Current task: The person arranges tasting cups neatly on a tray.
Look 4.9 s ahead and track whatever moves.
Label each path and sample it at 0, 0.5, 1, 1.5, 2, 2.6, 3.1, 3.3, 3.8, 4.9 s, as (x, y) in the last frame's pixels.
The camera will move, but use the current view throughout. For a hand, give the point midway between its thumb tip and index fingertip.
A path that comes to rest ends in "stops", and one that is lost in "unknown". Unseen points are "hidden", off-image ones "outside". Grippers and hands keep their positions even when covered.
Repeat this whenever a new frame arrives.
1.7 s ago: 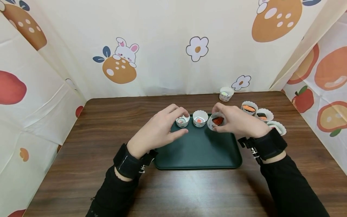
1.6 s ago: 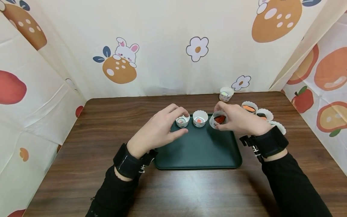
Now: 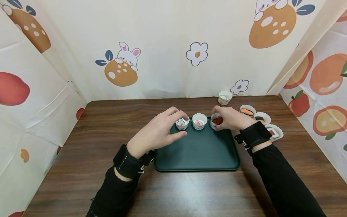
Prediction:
right hand: (214, 122) (214, 121) (214, 121) (215, 120) (218, 111) (222, 97) (221, 96) (221, 98) (222, 99) (222, 95)

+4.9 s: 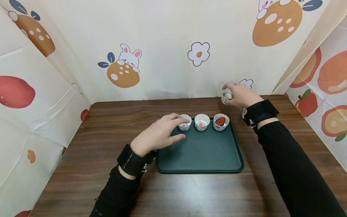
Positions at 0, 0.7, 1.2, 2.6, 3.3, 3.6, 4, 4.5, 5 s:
paper cup with green-centered sushi roll: (228, 96) (221, 104) (215, 114) (200, 124) (194, 125) (193, 126) (192, 128) (192, 132) (190, 139)
left hand: (186, 130) (187, 128) (185, 122) (192, 124) (195, 127) (197, 127) (198, 128) (199, 134) (196, 140)
right hand: (225, 95) (217, 103) (210, 114) (199, 123) (202, 125) (203, 128) (201, 132) (201, 135) (203, 133)

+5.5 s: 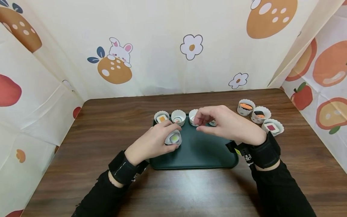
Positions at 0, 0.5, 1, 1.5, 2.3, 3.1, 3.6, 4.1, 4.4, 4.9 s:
paper cup with green-centered sushi roll: (173, 139) (164, 141) stops
paper cup with orange roe sushi: (246, 107) (246, 107) (246, 107) (246, 107) (246, 107) (246, 107) (246, 107) (243, 106) (241, 107) (238, 107)
left hand: (179, 140) (169, 142) (167, 144) (169, 144) (169, 130) (169, 128) (170, 131) (171, 131) (171, 134) (170, 134)
right hand: (198, 129) (199, 128) (199, 128) (199, 128) (202, 125) (239, 100) (244, 103) (240, 104) (239, 106) (238, 108)

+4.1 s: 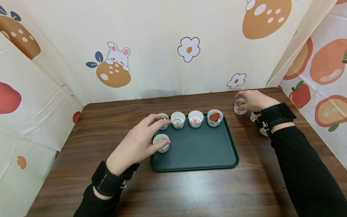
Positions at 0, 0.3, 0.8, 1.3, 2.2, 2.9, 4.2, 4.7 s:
paper cup with orange roe sushi: (241, 107) (239, 107) (236, 108) (234, 106) (224, 111) (212, 122) (196, 132) (191, 132)
left hand: (170, 133) (170, 136) (170, 136) (170, 136) (171, 134) (175, 133) (187, 138) (184, 136)
right hand: (238, 104) (238, 107) (236, 108) (233, 106) (221, 111) (209, 122) (193, 134) (189, 134)

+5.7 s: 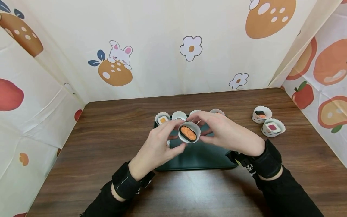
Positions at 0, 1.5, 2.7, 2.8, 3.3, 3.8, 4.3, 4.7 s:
paper cup with orange roe sushi: (189, 133) (184, 142) (183, 144) (183, 144) (184, 143) (183, 142) stops
left hand: (185, 135) (190, 142) (188, 144) (188, 144) (190, 145) (189, 143) stops
right hand: (193, 132) (194, 144) (204, 137) (205, 137) (209, 133) stops

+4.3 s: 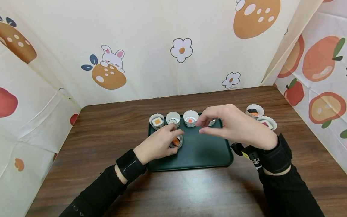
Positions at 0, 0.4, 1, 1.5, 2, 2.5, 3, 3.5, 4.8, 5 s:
left hand: (181, 142) (181, 142) (181, 141) (182, 141) (173, 129) (160, 120) (157, 117) (153, 117) (149, 116) (149, 117)
right hand: (199, 131) (199, 130) (198, 132) (199, 131) (201, 127) (206, 121) (220, 109) (239, 100) (249, 110) (248, 111)

